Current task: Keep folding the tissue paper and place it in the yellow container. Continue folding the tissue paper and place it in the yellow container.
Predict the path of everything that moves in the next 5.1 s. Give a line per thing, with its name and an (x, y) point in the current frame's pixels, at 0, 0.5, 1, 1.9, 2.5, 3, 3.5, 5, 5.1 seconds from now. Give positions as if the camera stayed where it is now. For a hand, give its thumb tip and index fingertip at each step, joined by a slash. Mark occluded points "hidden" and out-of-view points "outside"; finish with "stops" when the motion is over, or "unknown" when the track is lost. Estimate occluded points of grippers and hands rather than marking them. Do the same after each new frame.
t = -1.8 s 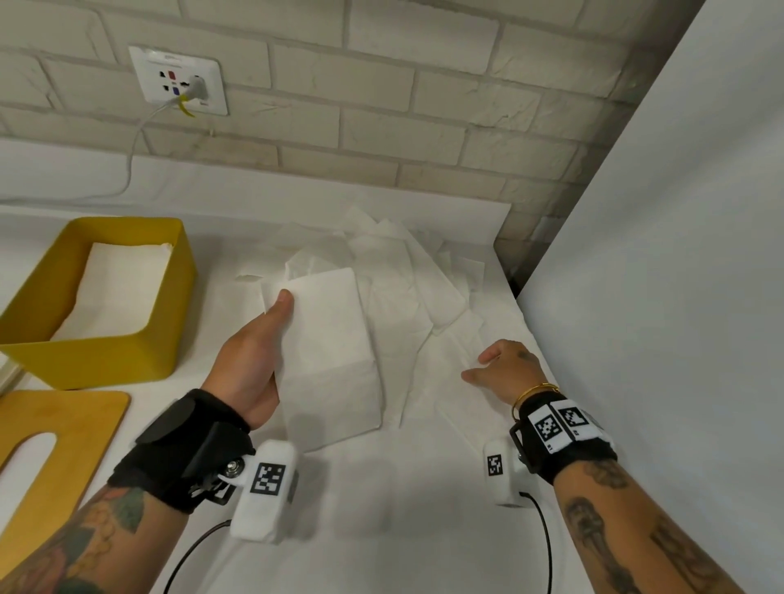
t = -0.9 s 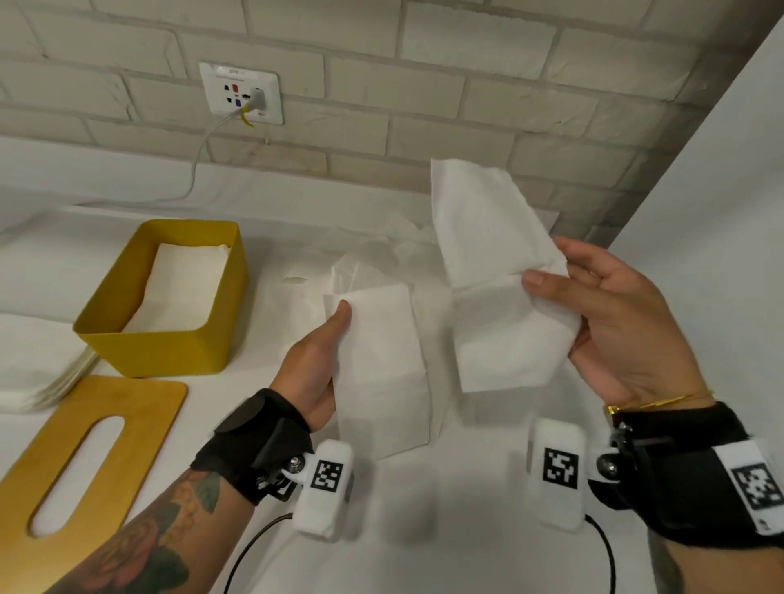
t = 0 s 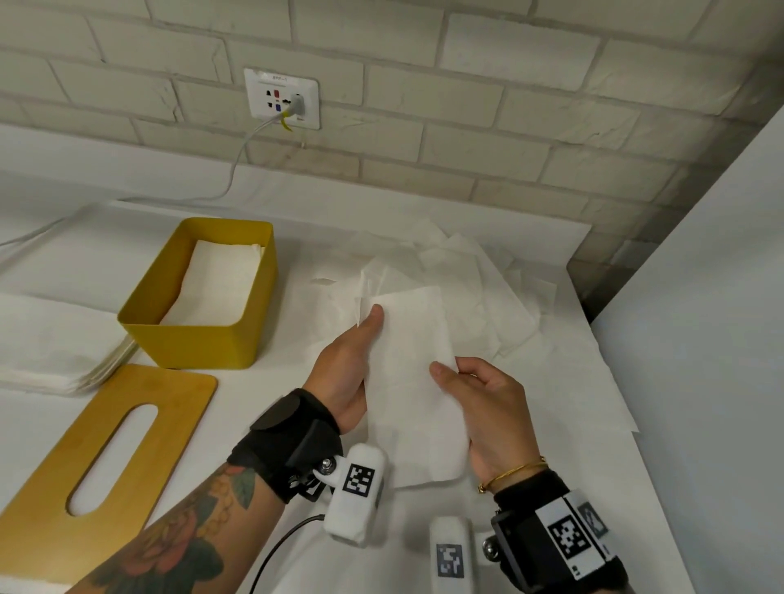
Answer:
stack of folded white tissues: (414, 386) (393, 353) (387, 370) (292, 348) (292, 335) (255, 230) (226, 282) (201, 302) (214, 283)
left hand: (382, 310)/(410, 323) (366, 285)/(396, 293) (351, 283)/(386, 296) (265, 364)/(264, 324) (259, 353)/(246, 317) (126, 291)/(132, 269) (123, 332)/(134, 308) (131, 336)/(135, 309) (135, 333)/(131, 303)
right hand: (430, 369)/(435, 369) (428, 426)/(438, 404) (389, 376)/(384, 366) (292, 359)/(277, 347) (286, 354)/(273, 337) (244, 230)/(239, 205) (223, 269)/(246, 265) (173, 280)/(194, 283) (195, 244)/(206, 248)

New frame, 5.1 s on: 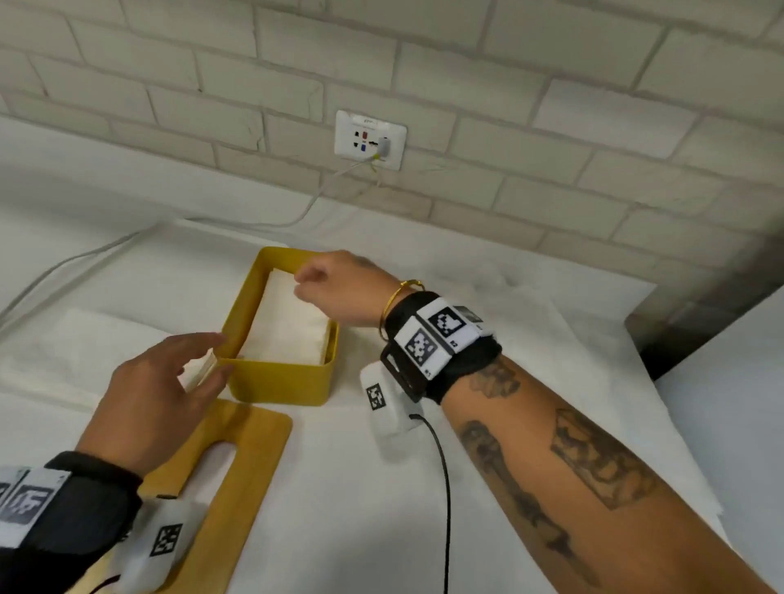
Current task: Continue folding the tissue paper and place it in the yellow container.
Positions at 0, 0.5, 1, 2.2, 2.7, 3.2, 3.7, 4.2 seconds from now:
stack of folded white tissues: hidden (484, 383) (507, 417) (406, 445) (396, 460) (403, 453) (427, 465) (451, 447)
white tissue sheet: hidden hidden hidden (490, 384) (478, 381) (543, 354) (465, 431) (450, 442)
left hand: (231, 370)/(234, 341) (436, 415)/(427, 396) (480, 449)/(480, 437) (388, 400)/(398, 392) (372, 414)/(386, 404) (381, 409)/(388, 398) (431, 400)/(441, 388) (412, 388)/(441, 392)
right hand: (300, 285)/(302, 286) (548, 398)/(541, 402) (533, 422)/(521, 439) (484, 472)/(484, 467) (482, 376)/(495, 373) (558, 335)/(567, 331) (479, 390)/(478, 359) (462, 405)/(467, 379)

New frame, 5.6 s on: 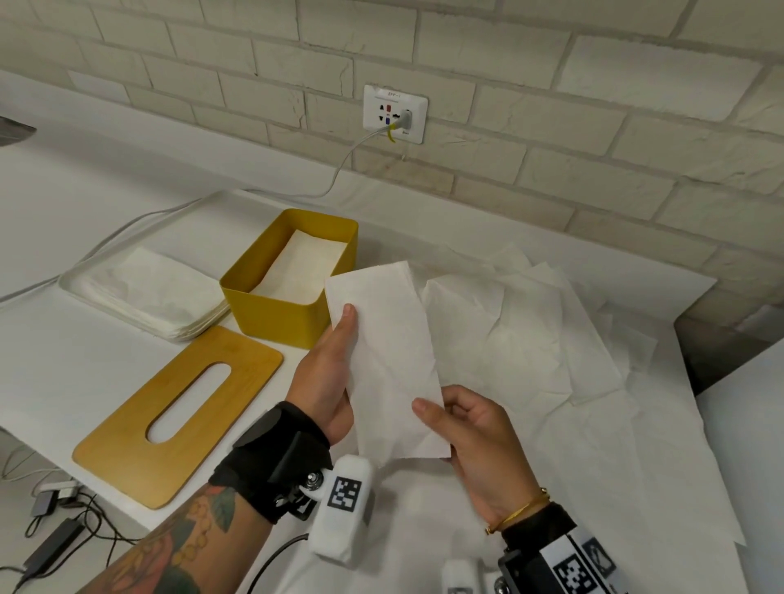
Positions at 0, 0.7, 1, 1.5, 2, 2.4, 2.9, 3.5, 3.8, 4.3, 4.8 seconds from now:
stack of folded white tissues: (388, 363) (401, 362) (366, 359) (360, 382) (365, 393) (370, 402) (380, 398) (398, 346) (418, 402) (432, 399) (440, 393)
white tissue sheet: (463, 321) (463, 321) (463, 321) (455, 319) (518, 321) (544, 365) (525, 408) (576, 414) (471, 429) (454, 396) (444, 390)
left hand: (352, 308)/(380, 307) (372, 299)/(398, 296) (331, 300)/(361, 300) (327, 322)/(356, 323) (331, 331)/(357, 335) (341, 339)/(364, 341) (355, 335)/(374, 338) (382, 283)/(407, 290) (431, 336)/(457, 347) (420, 358)/(431, 342) (399, 331)/(438, 344)
right hand: (410, 403)/(413, 407) (397, 408)/(397, 388) (442, 447)/(439, 447) (487, 306)/(493, 316) (560, 277)/(577, 272) (601, 335)/(631, 291) (571, 392)/(570, 367) (569, 329)/(556, 319) (458, 326)/(453, 322) (472, 368)/(480, 339) (463, 356)/(463, 323)

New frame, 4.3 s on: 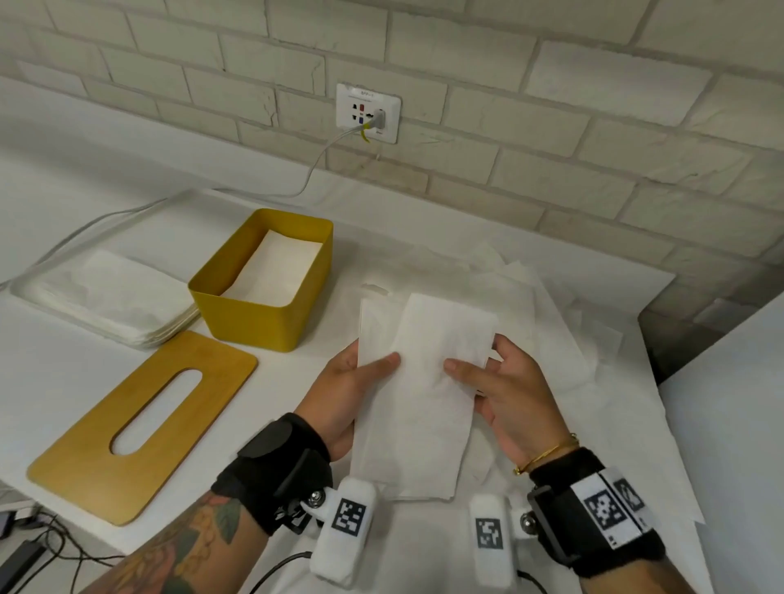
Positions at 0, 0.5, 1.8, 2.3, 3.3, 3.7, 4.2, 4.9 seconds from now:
stack of folded white tissues: (409, 398) (417, 391) (385, 366) (379, 397) (339, 392) (351, 393) (365, 388) (345, 369)
white tissue sheet: (429, 394) (419, 389) (379, 365) hidden hidden hidden hidden hidden
white tissue sheet: hidden hidden hidden hidden (455, 331) (437, 297) (365, 380) (345, 369)
left hand: (396, 357)/(407, 341) (375, 331)/(415, 343) (351, 305)/(381, 309) (367, 348)/(385, 347) (318, 343)/(337, 339) (325, 343)/(346, 341) (304, 325)/(365, 336) (310, 316)/(336, 324)
right hand: (448, 365)/(456, 337) (439, 354)/(438, 321) (401, 448)/(422, 411) (375, 397)/(376, 371) (456, 314)/(471, 312) (449, 263)/(452, 257) (388, 358)/(391, 348) (389, 444)/(399, 415)

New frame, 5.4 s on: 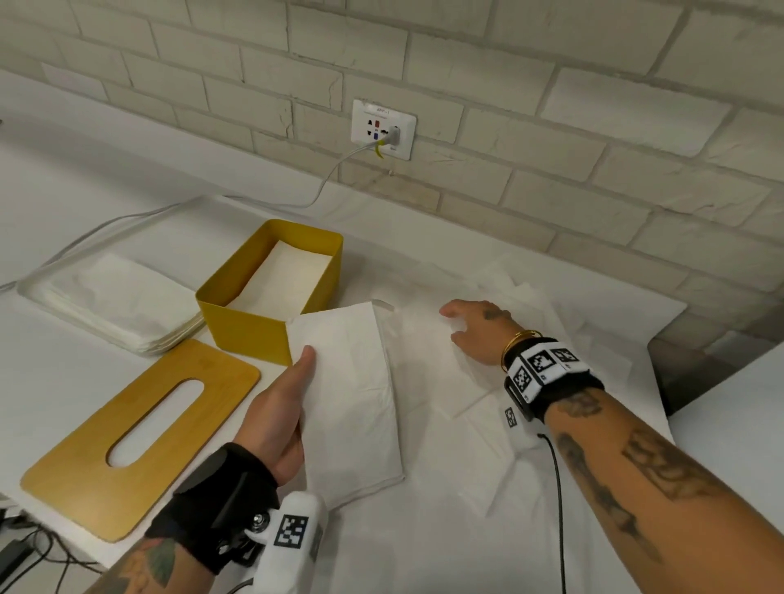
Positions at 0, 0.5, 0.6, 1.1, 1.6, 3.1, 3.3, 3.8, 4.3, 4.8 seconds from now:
stack of folded white tissues: (348, 403) (349, 404) (351, 404) (346, 404) (369, 394) (352, 390) (349, 401) (343, 400) (351, 418) (366, 397)
white tissue sheet: (441, 355) (438, 361) (438, 361) (436, 311) (372, 389) hidden hidden hidden hidden hidden
white tissue sheet: hidden hidden hidden hidden hidden (441, 348) (435, 340) (454, 318) (381, 365) (366, 394)
left hand: (313, 349)/(334, 353) (314, 349)/(335, 355) (318, 348)/(339, 354) (312, 350)/(335, 357) (329, 344)/(359, 355) (328, 341)/(345, 339) (325, 351)/(343, 348) (322, 350)/(338, 347) (328, 338)/(357, 344) (325, 333)/(357, 346)
right hand: (457, 332)/(443, 312) (451, 322)/(448, 325) (455, 321)/(452, 323) (463, 290)/(467, 283) (400, 364)/(406, 355) (458, 334)/(450, 322) (453, 337)/(433, 315) (466, 295)/(464, 297) (405, 353)/(402, 346) (388, 378)/(388, 370)

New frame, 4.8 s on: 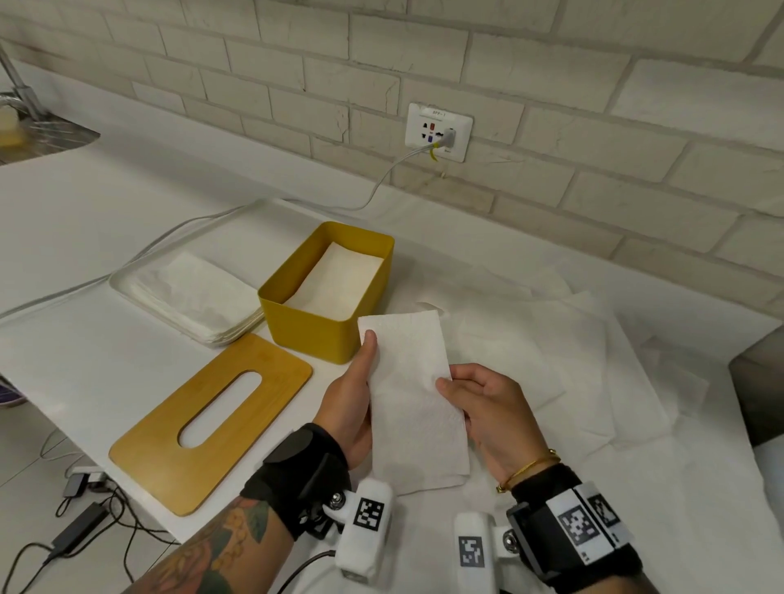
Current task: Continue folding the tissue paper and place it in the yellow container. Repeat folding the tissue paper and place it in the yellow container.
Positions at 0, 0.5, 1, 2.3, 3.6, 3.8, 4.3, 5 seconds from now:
stack of folded white tissues: (414, 400) (403, 384) (413, 393) (395, 353) (332, 277) (330, 276) (328, 276) (314, 265)
white tissue sheet: (414, 397) (403, 384) hidden hidden hidden hidden hidden hidden
left hand: (376, 334)/(406, 349) (381, 328)/(405, 334) (406, 353)/(416, 347) (366, 385)/(371, 347) (262, 296)/(265, 301) stops
right hand: (436, 382)/(436, 374) (413, 453)/(422, 436) (424, 381)/(419, 366) (398, 387)/(390, 367) (337, 290)/(362, 286) (331, 299)/(368, 277) (311, 307)/(361, 270) (286, 298)/(304, 319)

